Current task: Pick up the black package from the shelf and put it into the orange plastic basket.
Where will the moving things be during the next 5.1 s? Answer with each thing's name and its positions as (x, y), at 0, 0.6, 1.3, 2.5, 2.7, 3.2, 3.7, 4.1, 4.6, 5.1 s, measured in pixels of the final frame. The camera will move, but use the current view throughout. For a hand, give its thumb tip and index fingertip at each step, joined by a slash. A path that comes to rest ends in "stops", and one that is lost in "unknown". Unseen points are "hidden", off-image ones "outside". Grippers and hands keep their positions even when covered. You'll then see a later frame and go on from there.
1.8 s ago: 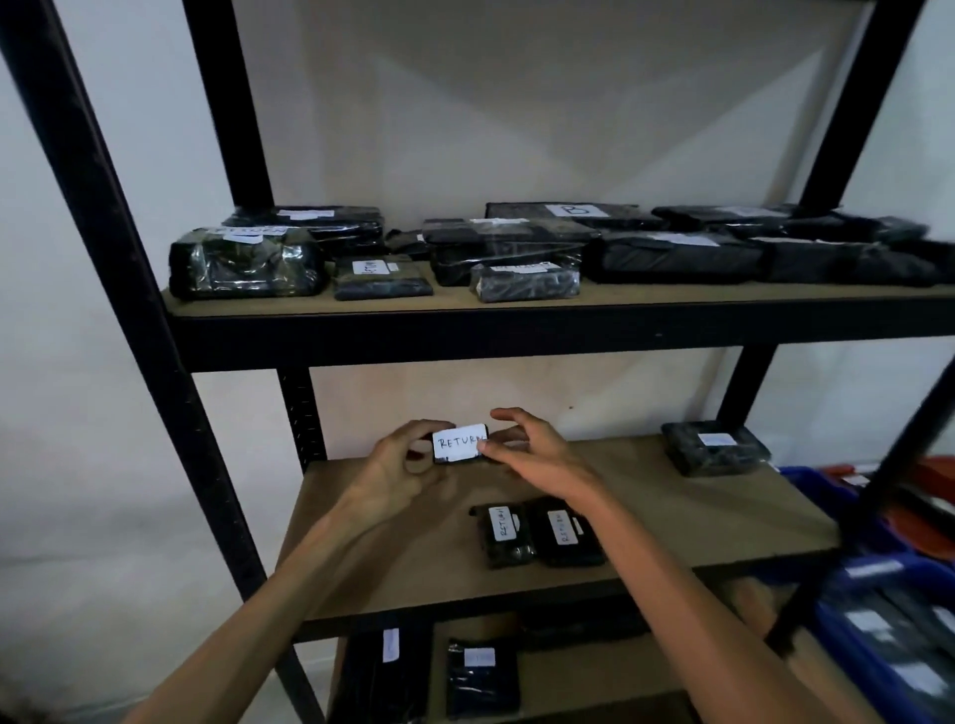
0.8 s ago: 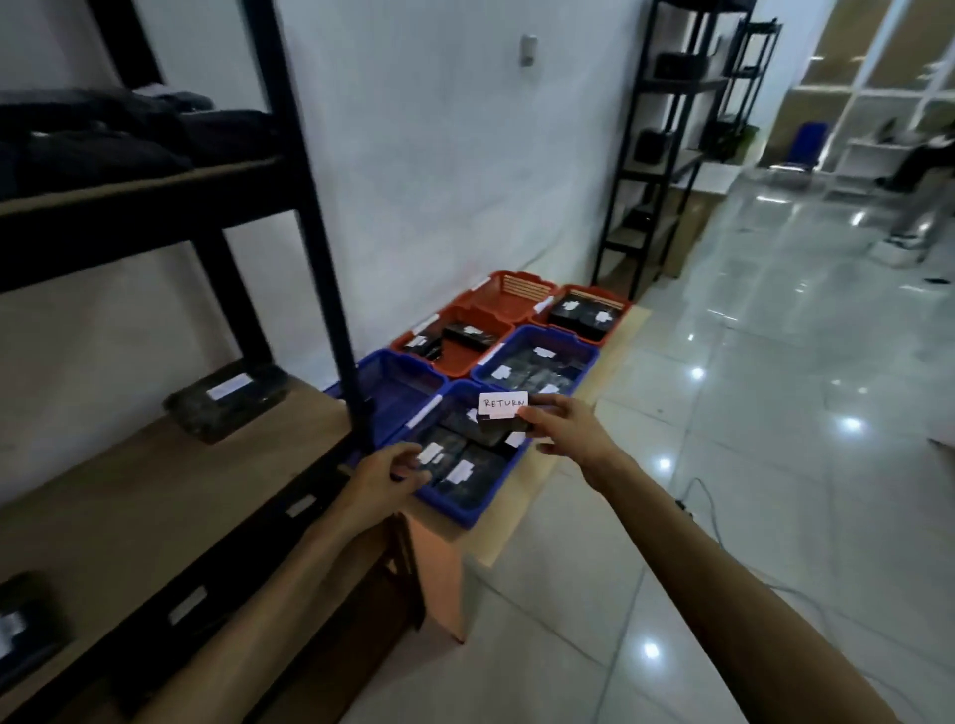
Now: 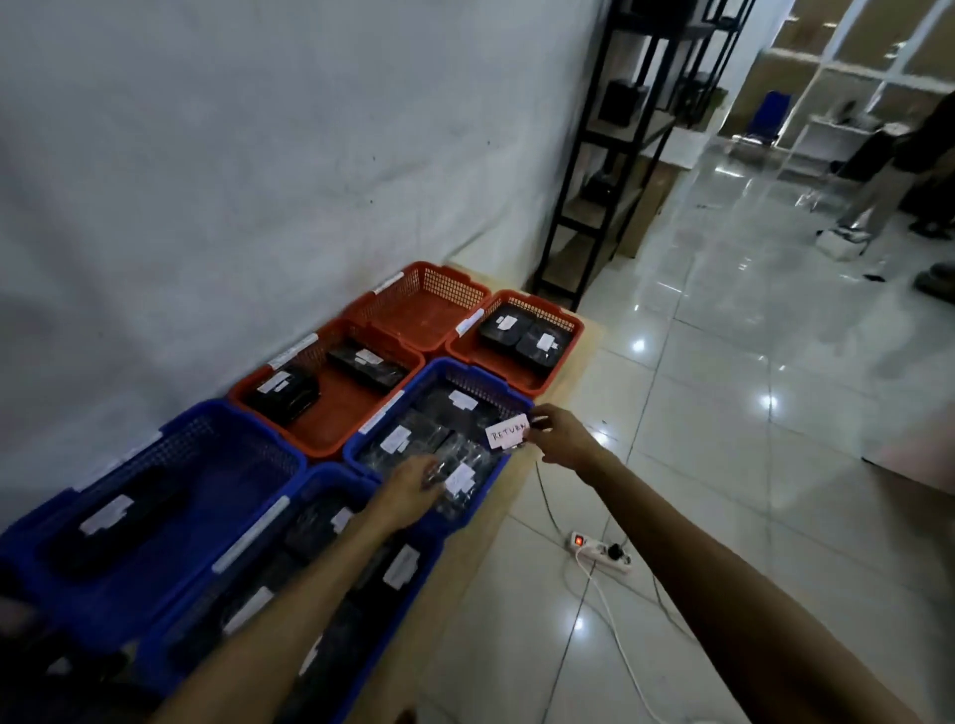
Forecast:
flat black package with RETURN label: hidden hidden hidden hidden hidden hidden hidden hidden outside (297, 597)
left hand: (439, 493)/(444, 471) (475, 458)/(453, 422) (457, 451)/(429, 427) outside outside unknown
right hand: (532, 432)/(527, 422) (508, 414)/(496, 413) (475, 405)/(478, 402) outside outside outside unknown

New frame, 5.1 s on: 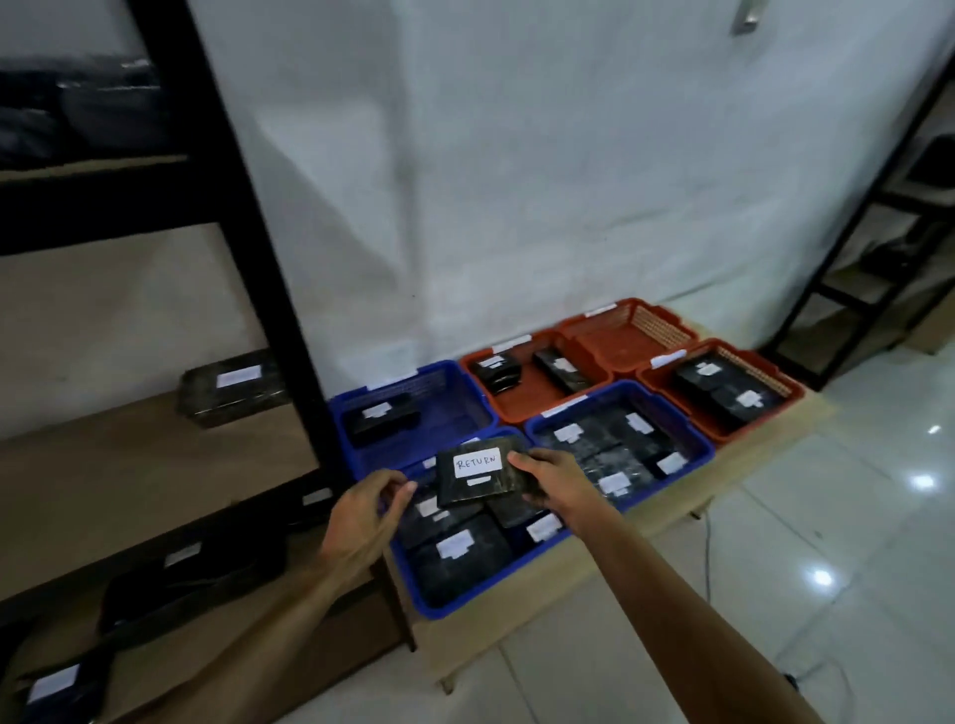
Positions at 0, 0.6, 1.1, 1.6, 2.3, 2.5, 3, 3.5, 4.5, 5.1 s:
flat black package with RETURN label: (482, 469) (609, 406) (551, 365) (533, 376) stops
left hand: (412, 483)/(407, 491) (544, 409)/(534, 413) (531, 379)/(512, 361) (524, 368)/(502, 362) (525, 377)/(504, 362) (522, 379)/(504, 362) (505, 360)/(483, 361) (374, 429)/(356, 424) outside outside
right hand: (507, 457)/(507, 463) (634, 402)/(630, 398) (559, 366)/(561, 369) (543, 378)/(544, 381) (537, 373)/(540, 378) (544, 373)/(544, 381) (514, 366)/(511, 369) (400, 371)/(391, 371) outside outside/(27, 516)

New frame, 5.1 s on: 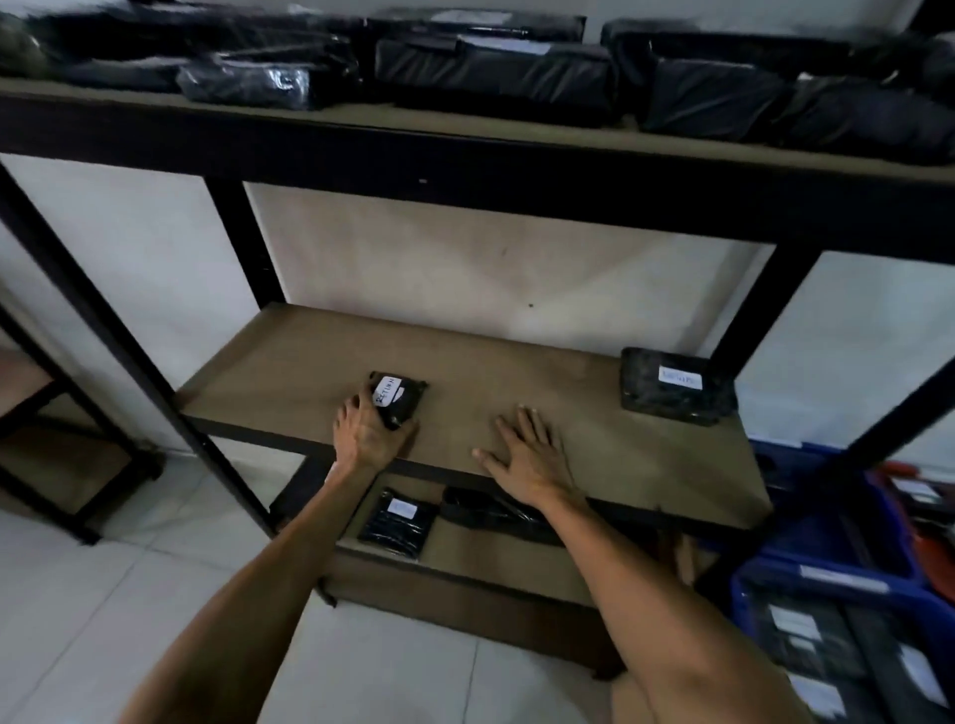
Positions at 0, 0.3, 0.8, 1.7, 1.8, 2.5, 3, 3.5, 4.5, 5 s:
small black wrapped package with RETURN label: (394, 399) (422, 416) (443, 418) (459, 370) (462, 370) (477, 360) (588, 408) outside outside outside
left hand: (418, 422)/(367, 385) (413, 455)/(406, 392) (423, 455)/(438, 388) (435, 417)/(452, 330) (450, 414)/(458, 327) (451, 392)/(467, 316) (553, 388)/(553, 322) outside outside outside/(940, 555)
right hand: (478, 447)/(499, 414) (478, 447)/(499, 412) (491, 436)/(503, 411) (488, 350)/(490, 346) (484, 359)/(490, 340) (504, 351)/(514, 323) (614, 400)/(622, 384) outside outside outside

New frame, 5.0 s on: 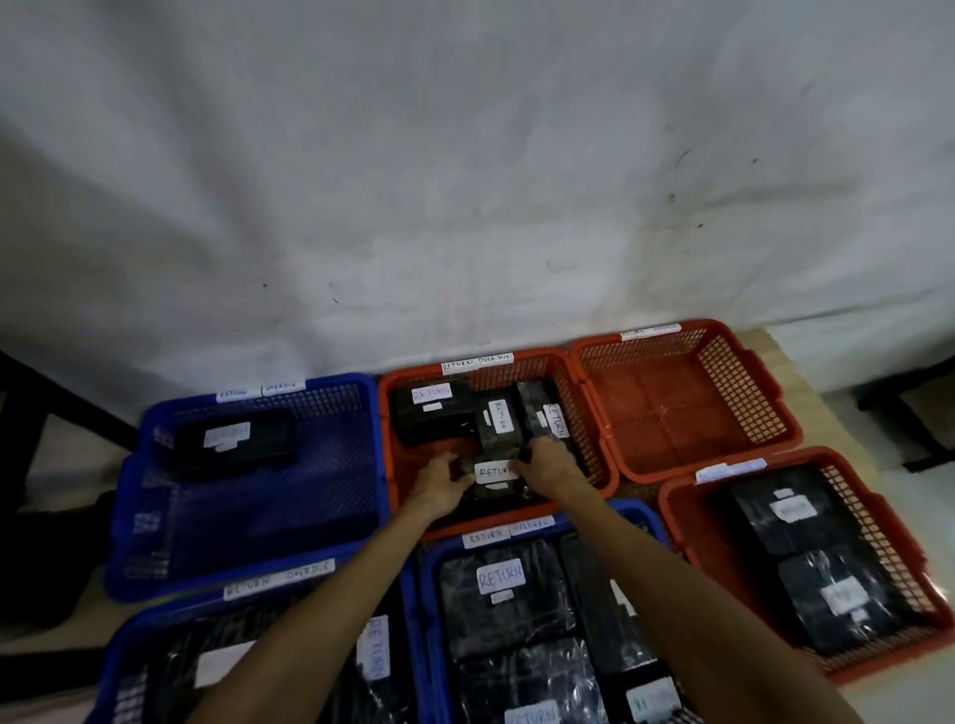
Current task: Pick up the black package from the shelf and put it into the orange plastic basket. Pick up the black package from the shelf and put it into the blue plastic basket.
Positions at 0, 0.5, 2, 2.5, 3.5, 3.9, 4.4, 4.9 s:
left hand: (472, 475)/(457, 460) (482, 487)/(481, 472) unknown
right hand: (510, 462)/(528, 464) (532, 478)/(526, 459) unknown

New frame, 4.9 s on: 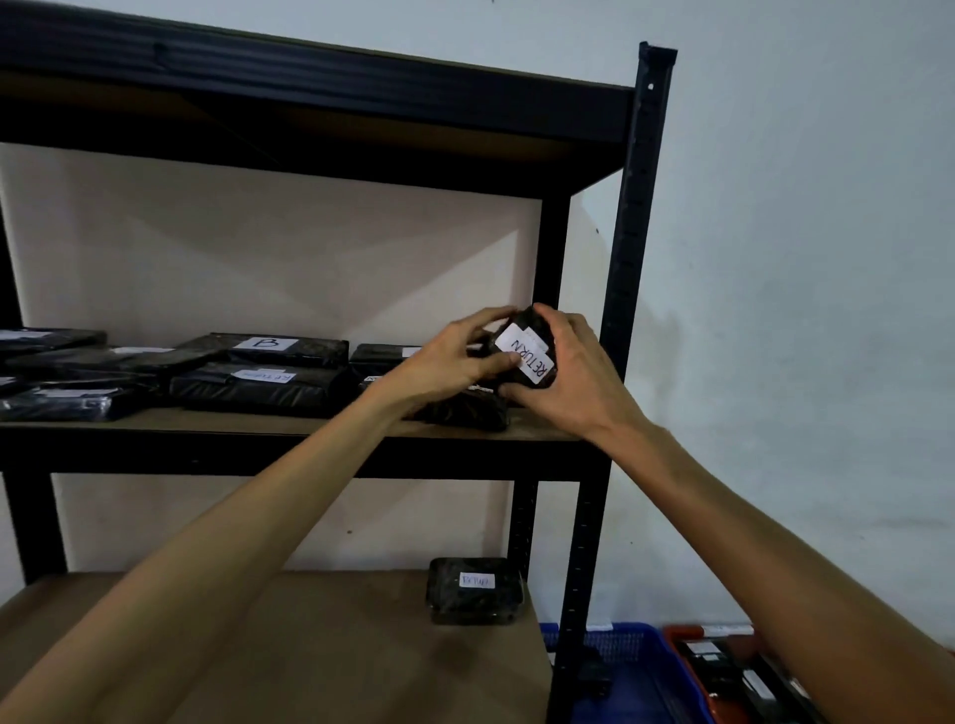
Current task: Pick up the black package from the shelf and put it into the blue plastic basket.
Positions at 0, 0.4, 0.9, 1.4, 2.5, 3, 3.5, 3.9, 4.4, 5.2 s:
thick black package with RETURN label: (524, 352) (514, 342) (509, 395) (633, 455) (775, 668) (735, 705) (737, 702) (737, 699) (742, 694) (739, 708)
left hand: (517, 357)/(518, 311) (492, 339)/(501, 313) (523, 350)/(539, 354) (625, 375)/(636, 406) (740, 638)/(741, 631) (711, 679)/(705, 657) (737, 715)/(708, 670) outside/(704, 681) (732, 717)/(701, 665) (748, 637)/(719, 608)
right hand: (501, 384)/(535, 301) (509, 355)/(533, 301) (519, 416)/(521, 394) (654, 475)/(640, 466) (785, 663)/(782, 659) (743, 700)/(750, 691) (734, 716)/(734, 681) (731, 711)/(746, 691) (739, 703)/(747, 684) (752, 599)/(741, 595)

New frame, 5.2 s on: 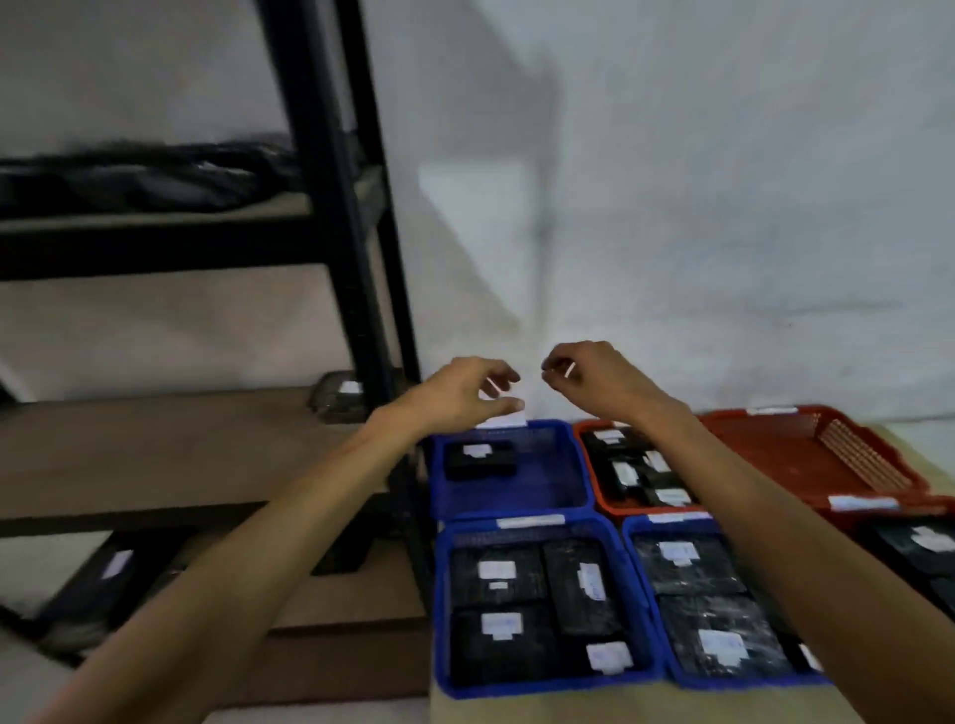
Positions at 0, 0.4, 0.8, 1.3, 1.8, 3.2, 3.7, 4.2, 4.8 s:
crinkled black package with RETURN label: (201, 187) (201, 187) (201, 187) (207, 193) (121, 104) (240, 188) (564, 350) (644, 442) (632, 489)
left hand: (523, 405)/(516, 385) (252, 279)/(256, 266) (122, 174)/(123, 151) (173, 200)/(173, 163) (98, 153)/(78, 107) (70, 141)/(116, 118) (462, 324)/(477, 307) (580, 430)/(593, 416) (619, 473)/(620, 467)
right hand: (548, 374)/(544, 373) (315, 265)/(319, 265) (190, 158)/(227, 174) (189, 207)/(240, 202) (8, 38)/(131, 54) (231, 177)/(258, 157) (573, 348)/(619, 329) (652, 444)/(667, 432) (634, 475)/(636, 481)

